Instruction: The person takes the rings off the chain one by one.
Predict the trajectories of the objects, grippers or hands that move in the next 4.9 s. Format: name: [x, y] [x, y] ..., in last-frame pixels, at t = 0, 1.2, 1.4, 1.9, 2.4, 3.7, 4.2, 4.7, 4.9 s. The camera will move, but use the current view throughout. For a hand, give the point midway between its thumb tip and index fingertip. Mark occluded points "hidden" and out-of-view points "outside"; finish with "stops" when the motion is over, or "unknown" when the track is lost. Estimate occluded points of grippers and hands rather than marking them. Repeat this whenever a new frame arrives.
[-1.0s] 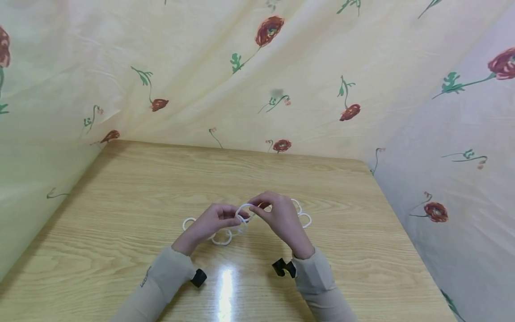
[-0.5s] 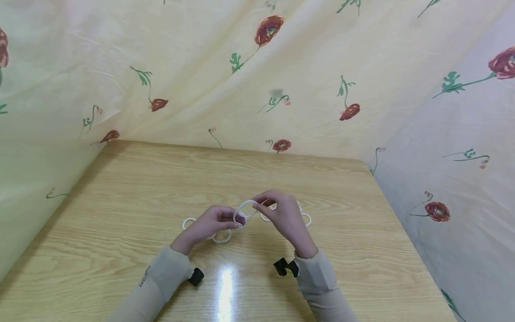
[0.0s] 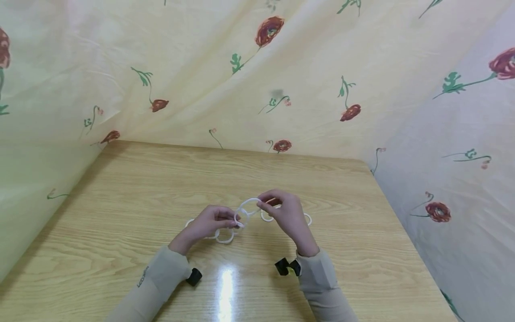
white plastic ring: [250, 207] [253, 203] [253, 203] [251, 205] [250, 205] [257, 201] [272, 202] [277, 214] [277, 217]
white plastic ring: [241, 218] [237, 209] [237, 209] [238, 204] stops
left hand: [246, 221] [239, 216] stops
right hand: [265, 202] [269, 204] [268, 205] [267, 207] [265, 207] [272, 205] [289, 205] [293, 214] [294, 218]

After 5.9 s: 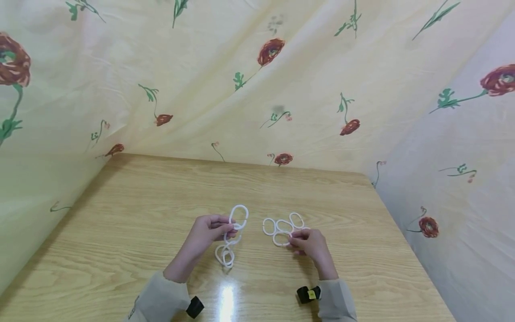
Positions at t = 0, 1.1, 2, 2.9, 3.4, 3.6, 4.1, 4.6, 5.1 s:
white plastic ring chain: [228, 247] [229, 247] [230, 249] [230, 254] [233, 256] stops
white plastic ring: [239, 216] [241, 218] [246, 222] [250, 232] [249, 238] [250, 239] [250, 243] [251, 241] [254, 238]
left hand: [241, 226] [243, 226] [246, 228] [251, 234] [250, 239] stops
right hand: [298, 240] [296, 232] [273, 225] [264, 228] [260, 235] [260, 236] [259, 241] [260, 241] [262, 238]

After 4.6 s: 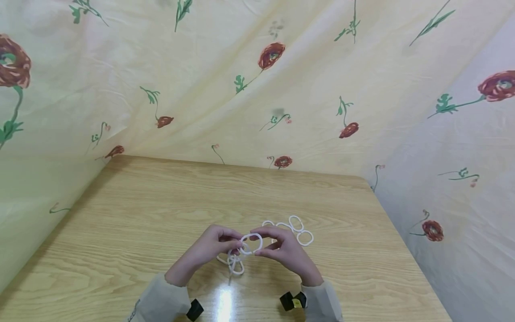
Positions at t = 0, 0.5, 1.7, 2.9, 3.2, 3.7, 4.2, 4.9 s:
white plastic ring chain: [234, 259] [234, 259] [234, 258] [238, 251] stops
white plastic ring: [251, 243] [253, 241] [254, 240] [259, 236] stops
right hand: [260, 243] [262, 240] [263, 240] [269, 236] stops

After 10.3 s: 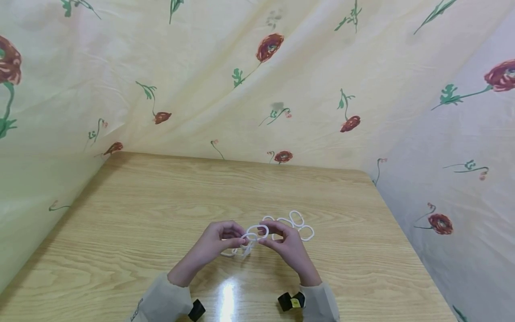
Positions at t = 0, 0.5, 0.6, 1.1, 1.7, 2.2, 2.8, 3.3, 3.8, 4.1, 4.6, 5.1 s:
white plastic ring: [257, 233] [258, 232] [258, 232] [257, 232] [257, 233] [259, 230] [259, 231] [259, 233] [261, 233] [261, 233] [261, 237] [261, 242]

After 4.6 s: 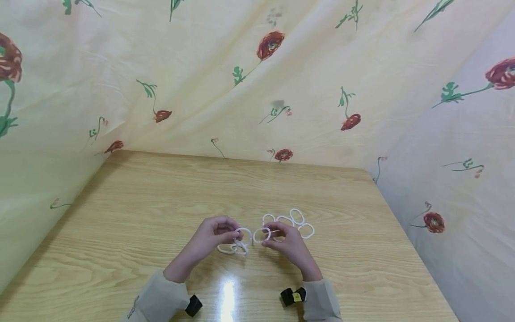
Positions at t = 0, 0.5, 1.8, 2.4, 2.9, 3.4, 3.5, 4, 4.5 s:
white plastic ring: [262, 235] [262, 240] [271, 238] stops
right hand: [271, 235] [270, 239] [280, 239] [282, 240] [283, 239] [281, 238] [281, 237] [272, 232] [259, 232]

